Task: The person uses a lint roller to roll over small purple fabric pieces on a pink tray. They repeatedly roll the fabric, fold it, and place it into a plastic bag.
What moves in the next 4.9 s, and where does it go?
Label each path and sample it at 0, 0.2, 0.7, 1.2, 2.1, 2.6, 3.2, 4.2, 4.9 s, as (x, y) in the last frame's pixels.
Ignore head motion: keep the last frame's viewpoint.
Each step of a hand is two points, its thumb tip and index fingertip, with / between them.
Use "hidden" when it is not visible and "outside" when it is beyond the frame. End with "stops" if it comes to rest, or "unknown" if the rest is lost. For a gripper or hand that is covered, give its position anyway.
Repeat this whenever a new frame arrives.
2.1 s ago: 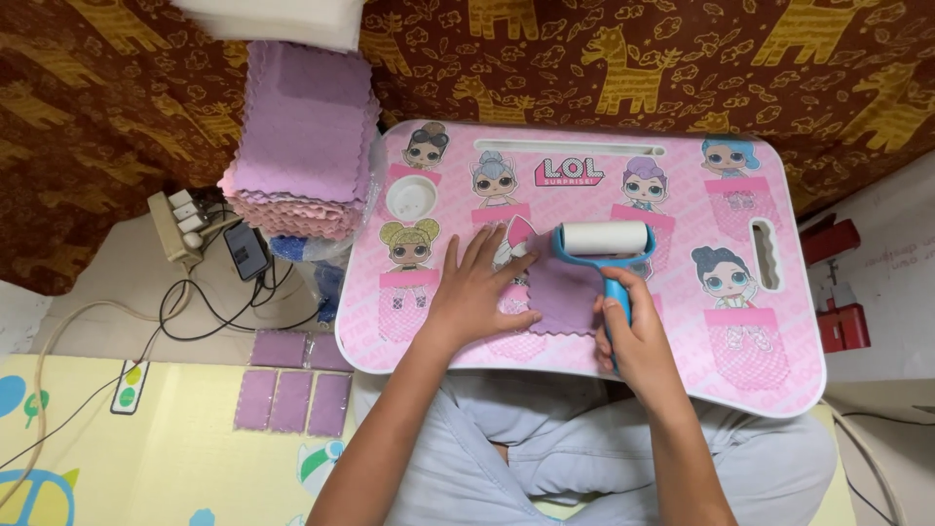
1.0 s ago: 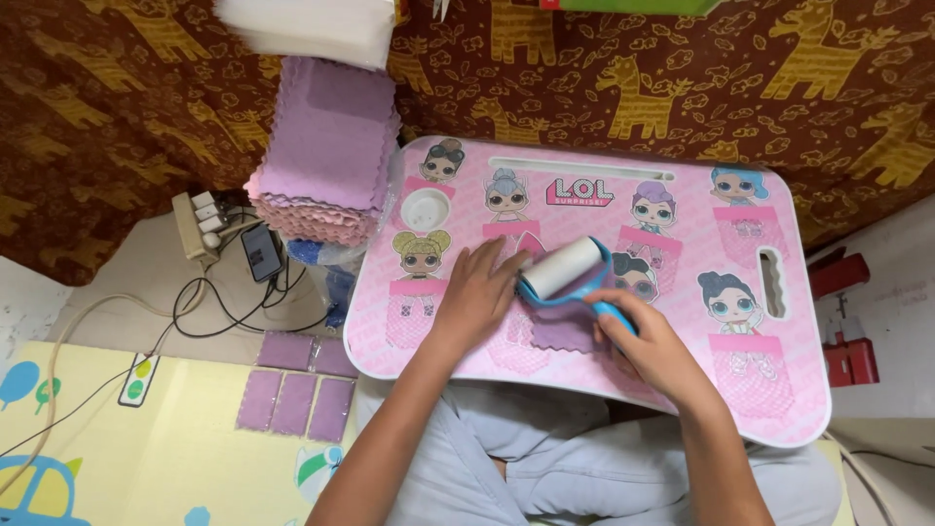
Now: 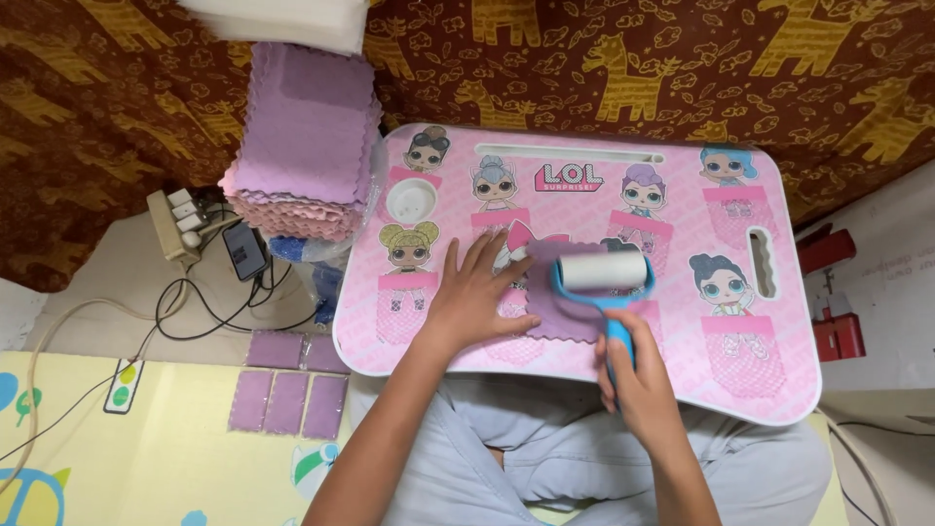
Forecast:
blue-handled lint roller: (603, 275) (619, 333) (548, 289) (610, 333) (609, 340) (595, 253) (657, 350) (726, 273) (660, 288)
small purple scalloped cloth: (564, 295) (564, 295) (564, 295) (564, 295) (564, 295) (564, 295) (583, 297) (582, 308) (557, 296)
left hand: (536, 323)/(534, 259) (536, 315)/(534, 261) (519, 282)/(532, 258) (543, 324)/(531, 251) (541, 336)/(536, 264) (537, 336)/(533, 266) (557, 299)/(574, 278) (590, 286)/(616, 270) (496, 302)/(516, 277)
right hand: (613, 340)/(604, 314) (654, 408)/(639, 381) (614, 324)/(586, 319) (657, 403)/(637, 376) (631, 418)/(619, 388) (603, 308)/(594, 285) (677, 437)/(668, 405) (717, 352)/(718, 326) (691, 365)/(679, 340)

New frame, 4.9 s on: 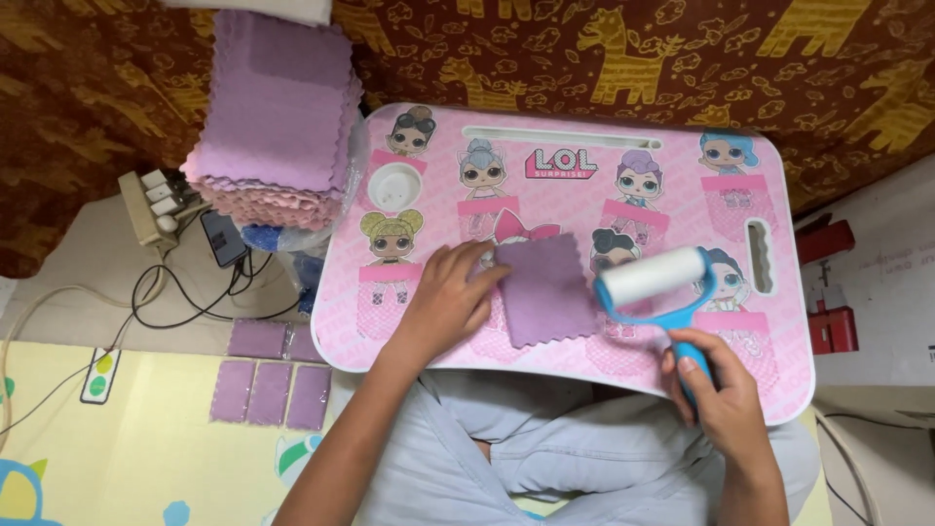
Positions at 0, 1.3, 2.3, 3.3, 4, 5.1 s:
blue-handled lint roller: (654, 281) (581, 330) (567, 314) (553, 289) (572, 319) (589, 335)
right hand: (683, 361)/(672, 335) (597, 415)/(590, 380) (633, 365)/(611, 359) (610, 341)/(584, 326) (610, 387)/(592, 366) (626, 405)/(609, 383)

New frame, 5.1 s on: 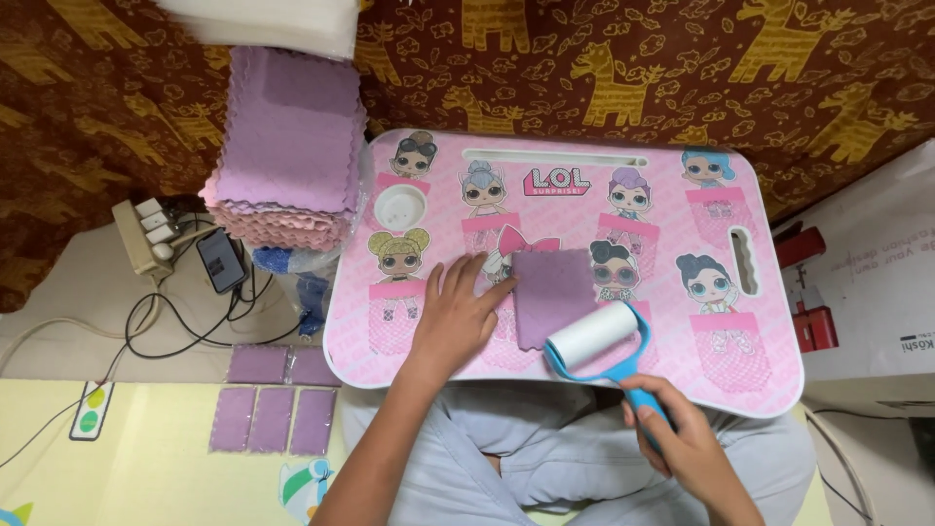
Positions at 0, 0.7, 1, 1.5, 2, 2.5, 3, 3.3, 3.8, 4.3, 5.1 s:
blue-handled lint roller: (596, 339) (571, 305) (601, 337) (533, 300) (585, 320) (546, 263) (594, 325) (579, 255) (618, 353) outside outside
small purple scalloped cloth: (555, 298) (555, 298) (555, 298) (555, 298) (555, 298) (555, 298) (555, 298) (555, 298) (555, 298) (555, 298) (554, 272)
left hand: (487, 310)/(512, 278) (486, 306)/(510, 278) (488, 305)/(512, 280) (480, 300)/(507, 267) (489, 313)/(513, 280) (480, 301)/(495, 255) (518, 323)/(517, 282) (518, 327)/(516, 286) (521, 325)/(519, 285) (529, 325)/(527, 286) (513, 303)/(513, 269)
right hand: (637, 404)/(619, 384) (620, 365)/(598, 345) (670, 386)/(644, 378) (597, 330)/(576, 328) (629, 378)/(609, 365) (577, 308)/(564, 299) (612, 401)/(600, 371) (591, 314)/(577, 289) (648, 432)/(636, 399) (813, 100)/(885, 4) (541, 328)/(524, 334)

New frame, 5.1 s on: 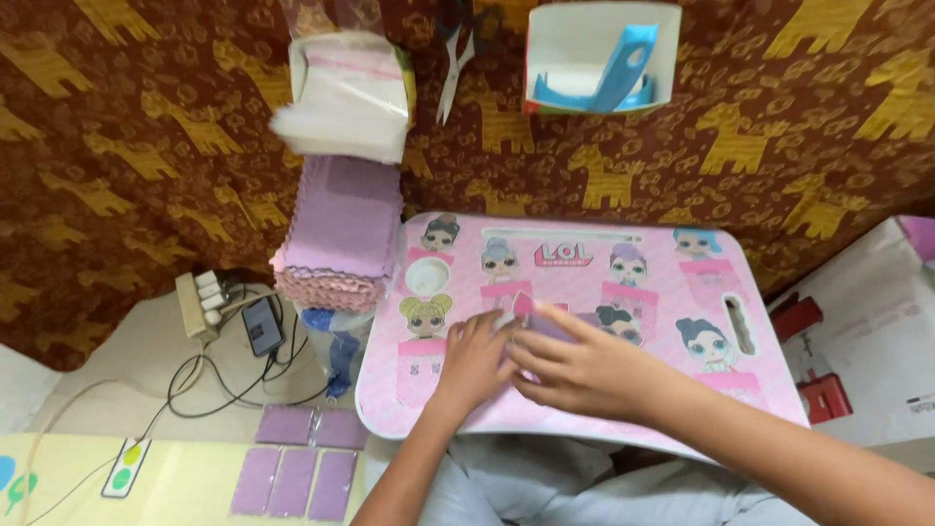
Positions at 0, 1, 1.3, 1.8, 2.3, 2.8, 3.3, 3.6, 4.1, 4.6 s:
small purple scalloped cloth: (555, 333) (562, 357) (564, 353) (566, 354) (566, 354) (565, 355) (563, 356) (563, 357) (551, 357) (552, 360)
left hand: (518, 359)/(517, 328) (536, 322)/(541, 312) (538, 322)/(542, 312) (537, 342)/(541, 333) (535, 364)/(535, 361) (538, 372)/(536, 367) (525, 382)/(536, 373) (514, 355)/(527, 348) (508, 347)/(532, 325) (508, 350)/(529, 327)
right hand: (536, 370)/(522, 374) (588, 327)/(588, 302) (596, 325)/(597, 313) (597, 349)/(593, 336) (600, 366)/(593, 355) (599, 369)/(592, 360) (615, 383)/(599, 373) (595, 408)/(578, 390) (555, 420)/(537, 393) (641, 130)/(566, 116)

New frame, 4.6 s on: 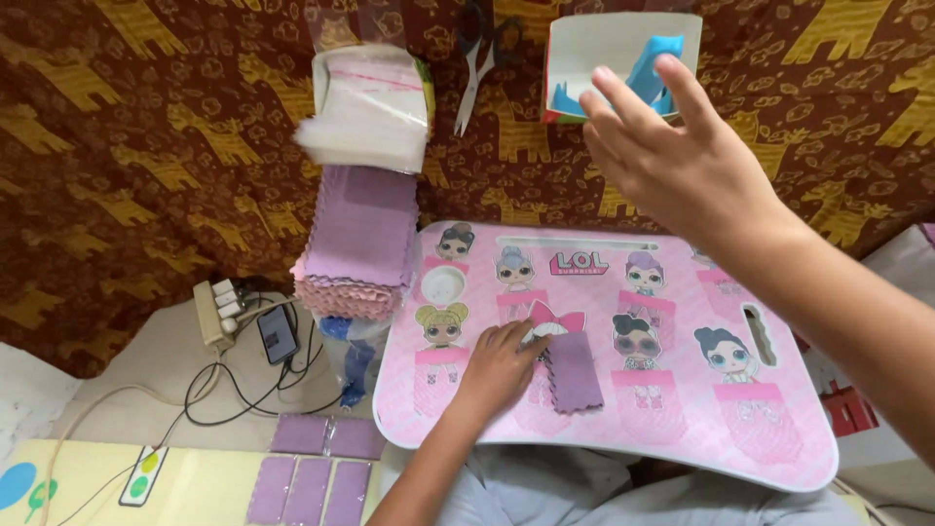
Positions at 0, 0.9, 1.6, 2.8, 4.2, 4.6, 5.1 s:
blue-handled lint roller: (621, 96) (716, 344) (576, 361) (606, 388) (581, 364) (561, 357) (590, 369)
right hand: (666, 144)/(590, 130) (822, 441)/(807, 406) (632, 406)/(617, 382) (673, 427)/(655, 403) (645, 376)/(624, 367) (622, 370)/(602, 359) (655, 387)/(635, 373)

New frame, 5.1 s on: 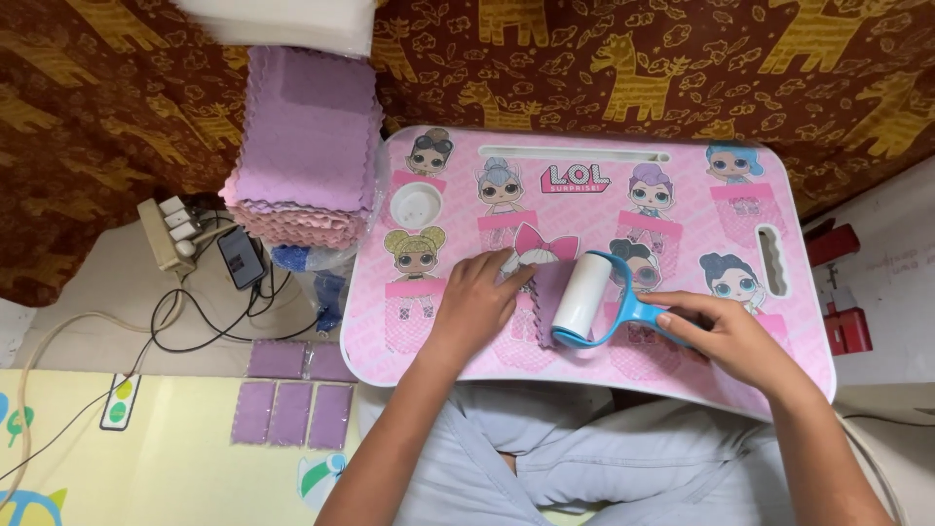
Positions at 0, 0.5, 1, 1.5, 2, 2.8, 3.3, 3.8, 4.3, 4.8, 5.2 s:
blue-handled lint roller: (587, 298) (575, 304) (584, 279) (601, 334) (547, 280) (551, 279) (603, 325) (589, 290) (575, 296) (585, 292) (551, 275)
right hand: (659, 318)/(636, 300) (633, 357)/(619, 326) (607, 348)/(602, 317) (639, 413)/(631, 378) (616, 313)/(589, 292) (619, 318)/(596, 299) (640, 403)/(633, 367) (615, 366)/(611, 331) (641, 351)/(618, 322) (659, 326)/(631, 302) (620, 311)/(596, 287)

